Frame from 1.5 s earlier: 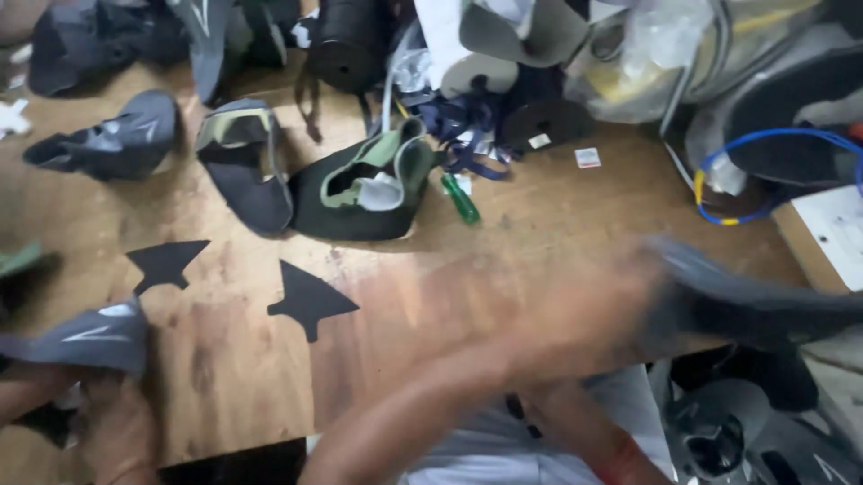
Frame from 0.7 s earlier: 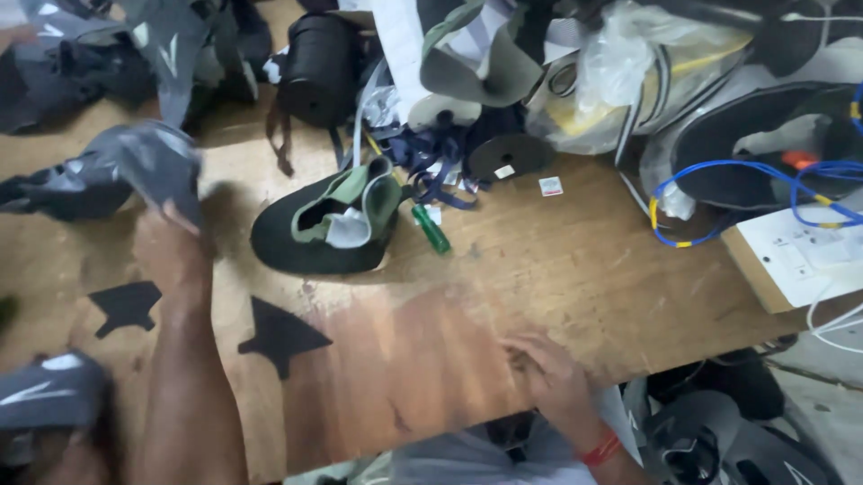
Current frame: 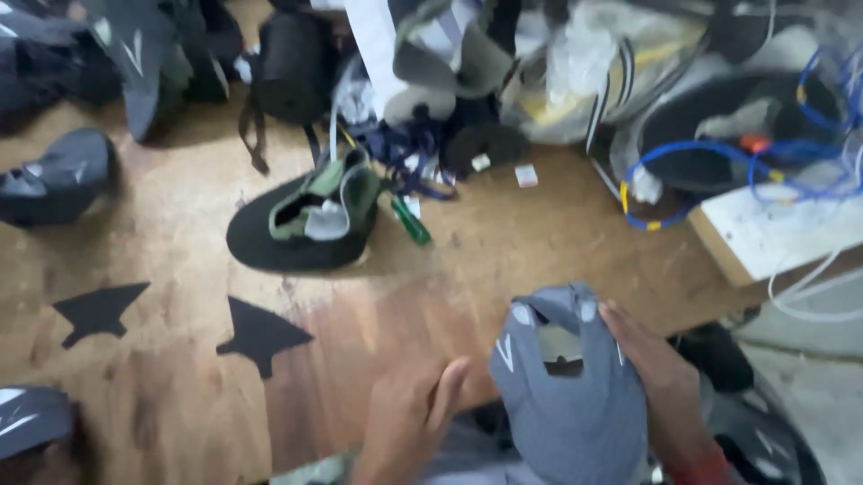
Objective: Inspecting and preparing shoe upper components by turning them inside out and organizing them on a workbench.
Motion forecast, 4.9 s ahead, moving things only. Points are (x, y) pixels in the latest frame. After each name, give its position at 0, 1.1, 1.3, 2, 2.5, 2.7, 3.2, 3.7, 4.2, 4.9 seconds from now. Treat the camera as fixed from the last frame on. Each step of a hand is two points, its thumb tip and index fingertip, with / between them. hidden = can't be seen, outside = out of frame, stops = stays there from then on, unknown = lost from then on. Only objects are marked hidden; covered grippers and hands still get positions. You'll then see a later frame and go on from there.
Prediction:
grey shoe upper with white logo: (569, 384) (526, 391) (529, 398) (544, 378) (488, 299) (504, 270) (557, 220) (536, 241) (552, 225) (543, 247)
left hand: (474, 377)/(470, 379) (477, 258)/(473, 253) (480, 251)/(478, 242) (478, 234)/(506, 220) (518, 331)/(522, 293) (515, 319)/(511, 270) (536, 260)/(535, 249) (541, 312)/(539, 271) (543, 297)/(531, 262) (537, 280)/(533, 244)
right hand: (611, 354)/(605, 304) (590, 391)/(559, 359) (597, 378)/(562, 346) (588, 337)/(556, 294) (549, 332)/(563, 352) (488, 316)/(473, 284) (563, 270)/(565, 268) (540, 272)/(535, 273) (532, 244)/(534, 233) (543, 271)/(538, 256)

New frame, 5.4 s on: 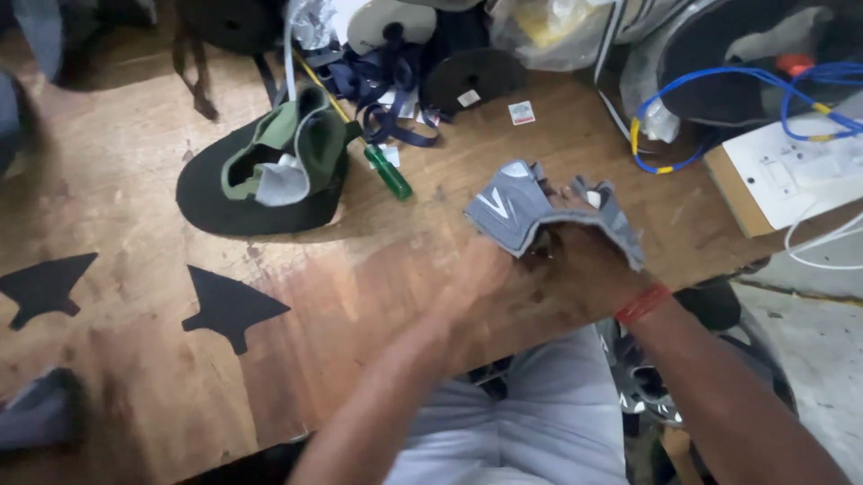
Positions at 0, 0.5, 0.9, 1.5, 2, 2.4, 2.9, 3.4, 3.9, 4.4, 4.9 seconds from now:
grey shoe upper with white logo: (546, 216) (564, 219) (536, 175) (537, 190) (546, 191) (558, 189) (561, 243) (553, 226) (565, 221) (561, 213) (493, 210)
left hand: (544, 265)/(551, 223) (540, 259)/(543, 230) (528, 221)/(529, 208) (522, 238)/(526, 208) (527, 241)/(537, 210) (547, 221)/(545, 212) (548, 297)/(581, 252) (523, 293)/(522, 290) (533, 283)/(536, 271) (564, 247)/(555, 235) (510, 226)/(509, 205)
right hand: (527, 274)/(521, 223) (546, 254)/(538, 216) (573, 261)/(557, 245) (568, 242)/(553, 220) (560, 249)/(550, 226) (569, 250)/(557, 224) (574, 276)/(552, 227) (549, 269)/(543, 223) (571, 277)/(566, 260) (531, 262)/(536, 212) (538, 231)/(534, 215)

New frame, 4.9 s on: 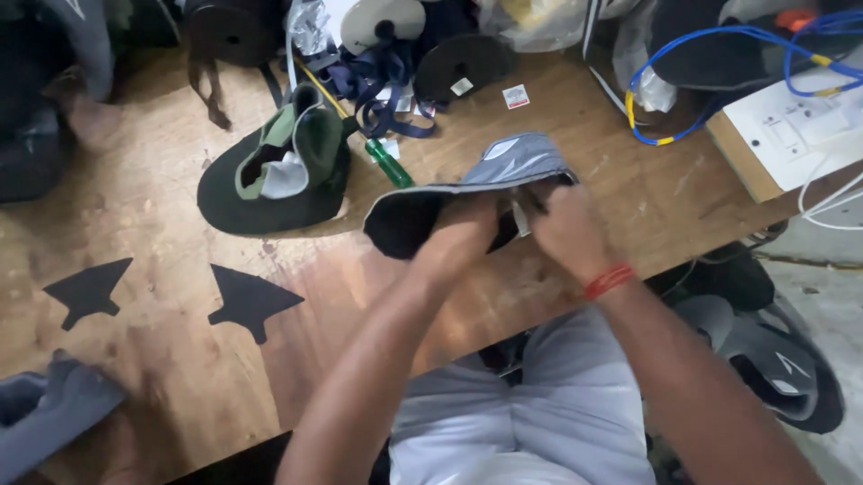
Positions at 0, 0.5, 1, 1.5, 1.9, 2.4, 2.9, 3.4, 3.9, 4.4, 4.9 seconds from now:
grey shoe upper with white logo: (479, 186) (470, 204) (495, 188) (509, 181) (513, 218) (513, 220) (522, 217) (500, 219) (538, 216) (550, 209) (548, 209)
left hand: (499, 201)/(497, 180) (482, 220)/(488, 187) (517, 187)/(518, 177) (515, 199)/(512, 176) (495, 228)/(500, 197) (497, 245)/(500, 218) (498, 259)/(503, 230) (535, 293)/(541, 257) (516, 239)/(498, 204) (504, 222)/(505, 213) (506, 209)/(507, 197)
right hand: (522, 201)/(518, 187) (520, 233)/(534, 226) (546, 204)/(555, 205) (548, 223)/(553, 216) (533, 266)/(537, 242) (526, 290)/(528, 252) (536, 255)/(533, 240) (543, 249)/(542, 222) (508, 312)/(508, 318) (558, 248)/(548, 239) (545, 251)/(538, 233)

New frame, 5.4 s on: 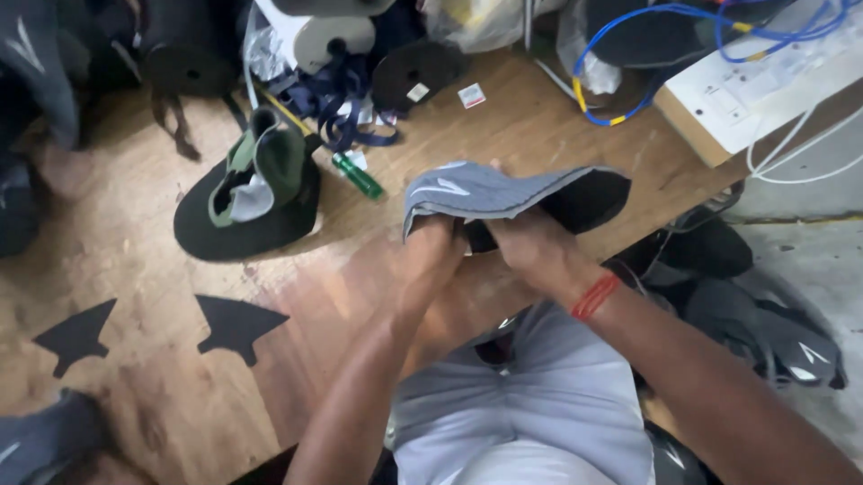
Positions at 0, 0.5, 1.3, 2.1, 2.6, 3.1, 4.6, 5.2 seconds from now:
grey shoe upper with white logo: (510, 198) (516, 191) (511, 197) (506, 193) (513, 201) (511, 202) (539, 208) (530, 227)
left hand: (455, 231)/(465, 205) (461, 221)/(463, 196) (470, 216)/(464, 200) (459, 220)/(457, 195) (458, 225)/(464, 199) (458, 246)/(469, 217) (486, 281)/(493, 244) (526, 294)/(500, 251)
right hand: (501, 229)/(481, 196) (504, 212)/(500, 191) (483, 221)/(490, 196) (480, 201)/(465, 171) (478, 227)/(476, 181) (479, 204)/(472, 175) (522, 223)/(498, 193) (533, 268)/(515, 248)

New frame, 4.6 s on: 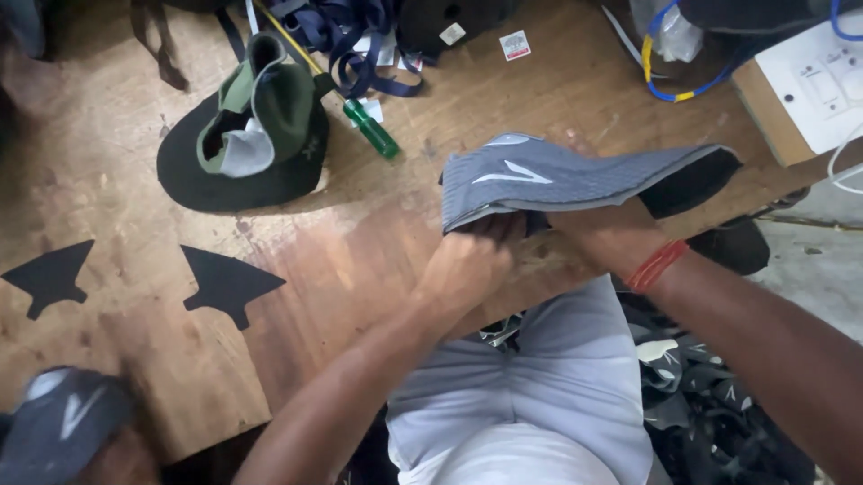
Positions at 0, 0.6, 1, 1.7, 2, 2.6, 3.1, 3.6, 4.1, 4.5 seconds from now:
grey shoe upper with white logo: (573, 182) (560, 202) (586, 159) (557, 175) (560, 182) (504, 181) (506, 186) (526, 191) (522, 142) (487, 183)
left hand: (500, 253)/(513, 215) (543, 276)/(521, 224) (533, 300)/(542, 221) (537, 291)/(529, 228) (533, 297)/(524, 235) (436, 241)/(436, 245) (444, 240)/(444, 228) (450, 281)/(491, 255) (435, 170)/(414, 144) (485, 292)/(480, 275)
right hand: (551, 197)/(530, 158) (555, 249)/(539, 224) (577, 185)/(564, 151) (531, 201)/(520, 168) (515, 197)/(495, 170) (500, 208)/(479, 181) (490, 214)/(471, 188) (474, 262)/(462, 206) (478, 258)/(462, 222) (510, 248)/(536, 201)

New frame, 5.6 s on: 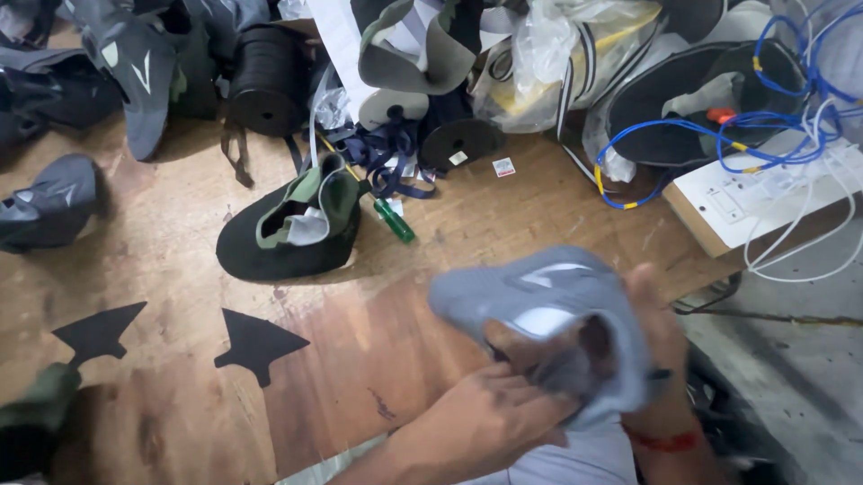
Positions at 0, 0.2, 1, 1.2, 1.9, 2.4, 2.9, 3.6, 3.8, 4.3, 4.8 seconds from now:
grey shoe upper with white logo: (553, 326) (536, 340) (490, 325) (450, 341) (528, 424) (640, 378) hidden hidden hidden hidden hidden
grey shoe upper with white logo: hidden hidden (679, 308) (679, 308) (590, 245) (611, 202) (679, 280) (601, 348) (508, 223) (568, 252) (557, 246)
left hand: (556, 446)/(566, 396) (527, 437)/(544, 417) (532, 392)/(543, 359) (507, 388)/(507, 355) outside/(589, 481) (669, 438)/(680, 432) (732, 475)/(747, 449) (508, 316)/(505, 283) (471, 279)/(466, 263) (498, 312)/(504, 302) (506, 326)/(487, 287)
right hand: (643, 269)/(584, 292) (623, 277)/(580, 316) (693, 376)/(682, 342) (639, 365)/(663, 297) (632, 291)/(639, 268) (673, 202)/(643, 217) (765, 229)/(709, 282) (625, 293)/(620, 308) (641, 346)/(635, 326) (553, 286)/(555, 271) (505, 341)/(494, 288)

